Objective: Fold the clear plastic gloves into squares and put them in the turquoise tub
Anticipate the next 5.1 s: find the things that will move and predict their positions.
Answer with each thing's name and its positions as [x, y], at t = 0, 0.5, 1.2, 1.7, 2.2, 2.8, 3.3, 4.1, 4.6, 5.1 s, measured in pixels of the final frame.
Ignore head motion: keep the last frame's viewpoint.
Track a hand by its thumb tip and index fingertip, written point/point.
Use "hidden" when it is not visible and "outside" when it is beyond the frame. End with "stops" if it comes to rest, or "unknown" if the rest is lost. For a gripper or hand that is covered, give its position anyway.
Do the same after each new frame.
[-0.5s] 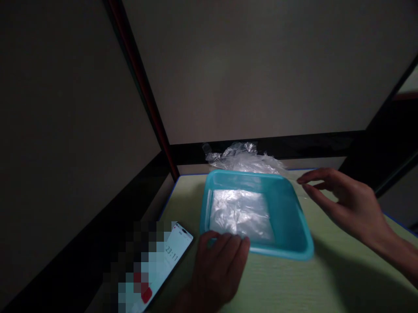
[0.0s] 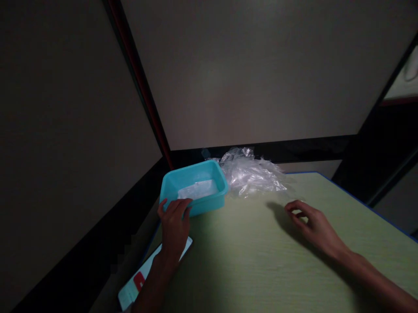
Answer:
clear plastic glove: hidden hidden hidden hidden hidden [253, 177] [257, 178] [256, 226] [255, 238] [250, 236]
left hand: [187, 204]/[195, 202] [187, 204]/[194, 202] [192, 205]/[194, 196] [273, 265]/[287, 273] [262, 263]/[276, 273] [261, 263]/[277, 275] [263, 262]/[276, 268] [241, 240]/[229, 220] [245, 251]/[230, 214] [247, 256]/[252, 220]
right hand: [289, 212]/[285, 213] [286, 220]/[281, 220] [284, 223]/[279, 226] [279, 218]/[273, 216] [257, 194]/[256, 186] [250, 184]/[246, 175] [254, 175]/[252, 154] [277, 270]/[255, 259] [288, 259]/[263, 248] [283, 263]/[254, 254]

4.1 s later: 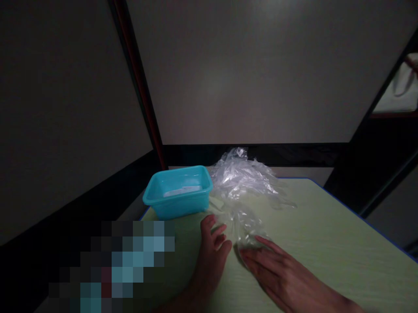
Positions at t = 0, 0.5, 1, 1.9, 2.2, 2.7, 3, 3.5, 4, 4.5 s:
clear plastic glove: [240, 226] [238, 239] [233, 237] [229, 235] [230, 236] [231, 234] [233, 236] [234, 236] stops
left hand: [224, 242]/[214, 219] [228, 254]/[214, 212] [229, 258]/[236, 218] [235, 266]/[237, 231] [238, 267]/[237, 233] [238, 267]/[237, 233] [239, 267]/[237, 234] [241, 269]/[239, 237] stops
right hand: [258, 274]/[235, 262] [269, 262]/[244, 249] [266, 267]/[234, 255] [269, 271]/[238, 263] [271, 269]/[240, 260] [272, 264]/[244, 254] [272, 258]/[251, 250] [274, 253]/[268, 260] [284, 244]/[269, 248] [274, 265]/[257, 268]

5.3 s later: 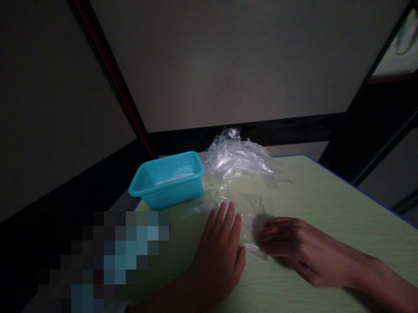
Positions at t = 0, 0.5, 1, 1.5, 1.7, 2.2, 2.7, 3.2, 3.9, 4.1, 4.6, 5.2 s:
clear plastic glove: [234, 219] [233, 222] [235, 234] [236, 238] [238, 242] [251, 251] [262, 262] [264, 265] [264, 264] [264, 264] [264, 263] [263, 273]
left hand: [239, 247]/[242, 218] [261, 286]/[270, 253] [263, 283]/[271, 290] [272, 290]/[277, 274] [277, 304]/[281, 273] outside/[296, 308] [248, 250]/[256, 233] [257, 265]/[254, 232] [258, 268]/[252, 231] [258, 269]/[252, 230] [258, 268]/[251, 230] [256, 283]/[260, 239]
right hand: [277, 252]/[264, 266] [288, 223]/[274, 232] [288, 221]/[274, 228] [283, 222]/[267, 228] [283, 221]/[265, 225] [285, 214]/[264, 210] [263, 233]/[244, 217] [249, 258]/[235, 219] [250, 241]/[240, 209] [253, 225]/[244, 199] [256, 215]/[248, 192] [257, 231]/[241, 213]

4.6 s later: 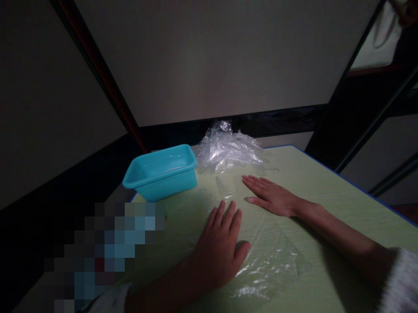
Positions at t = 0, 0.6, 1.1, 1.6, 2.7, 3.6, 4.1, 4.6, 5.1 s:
clear plastic glove: [253, 242] [252, 249] [248, 250] [246, 247] [240, 231] [239, 228] stops
left hand: [248, 246]/[242, 214] [246, 258]/[250, 221] [254, 272]/[257, 232] [248, 269]/[249, 222] [255, 277]/[262, 242] [241, 250]/[239, 253] [246, 213]/[251, 200] [264, 218]/[247, 194] [228, 233]/[227, 205]
right hand: [246, 201]/[240, 181] [247, 214]/[232, 200] [249, 207]/[239, 192] [252, 200]/[244, 185] [260, 194]/[249, 187] [254, 214]/[240, 192] [254, 208]/[240, 191] stops

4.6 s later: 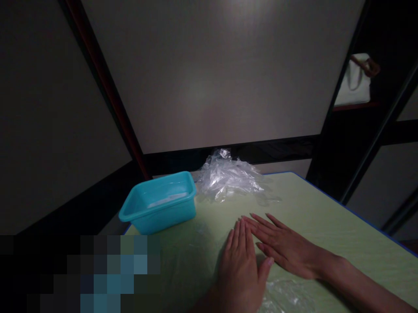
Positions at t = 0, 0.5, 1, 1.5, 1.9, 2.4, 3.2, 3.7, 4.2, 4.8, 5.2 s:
clear plastic glove: [240, 271] [242, 271] [241, 277] [242, 281] [240, 285] [242, 287] [244, 288] [241, 291] [241, 294] [257, 295] [255, 294]
left hand: [268, 259]/[248, 227] [229, 279]/[227, 240] [213, 281]/[217, 243] [210, 285]/[211, 244] [211, 287]/[211, 245] [212, 297]/[210, 245] outside/[257, 256] [221, 302]/[211, 257] [208, 305]/[200, 257] [234, 310]/[218, 251] outside/[221, 246]
right hand: [256, 246]/[241, 224] [256, 246]/[241, 222] [257, 243]/[242, 221] [252, 259]/[240, 222] outside/[243, 264] outside/[257, 268] outside/[262, 270] outside/[257, 268] outside/[259, 269] outside/[282, 270] outside/[285, 255]

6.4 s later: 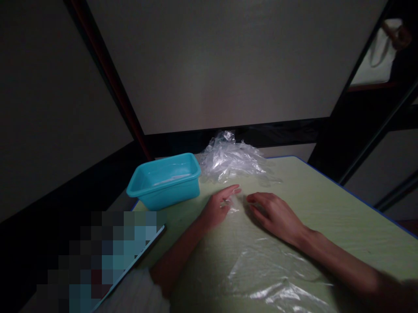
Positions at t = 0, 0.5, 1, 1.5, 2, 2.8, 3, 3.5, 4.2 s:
clear plastic glove: [256, 257] [255, 254] [256, 256] [255, 256] [255, 256] [255, 257] [256, 256] [254, 252] [246, 210]
left hand: [227, 208]/[239, 187] [225, 205]/[231, 192] [240, 219]/[234, 200] [219, 226]/[216, 205] [200, 214]/[203, 216] [210, 213]/[207, 213] [206, 213]/[204, 218] [205, 204]/[207, 208] [205, 195]/[206, 193]
right hand: [253, 206]/[246, 206] [244, 209]/[232, 196] [243, 212]/[236, 193] [244, 211]/[237, 192] [257, 199]/[250, 197] [254, 212]/[256, 212] [265, 218]/[265, 216] [266, 202]/[265, 204] [268, 182]/[273, 188]

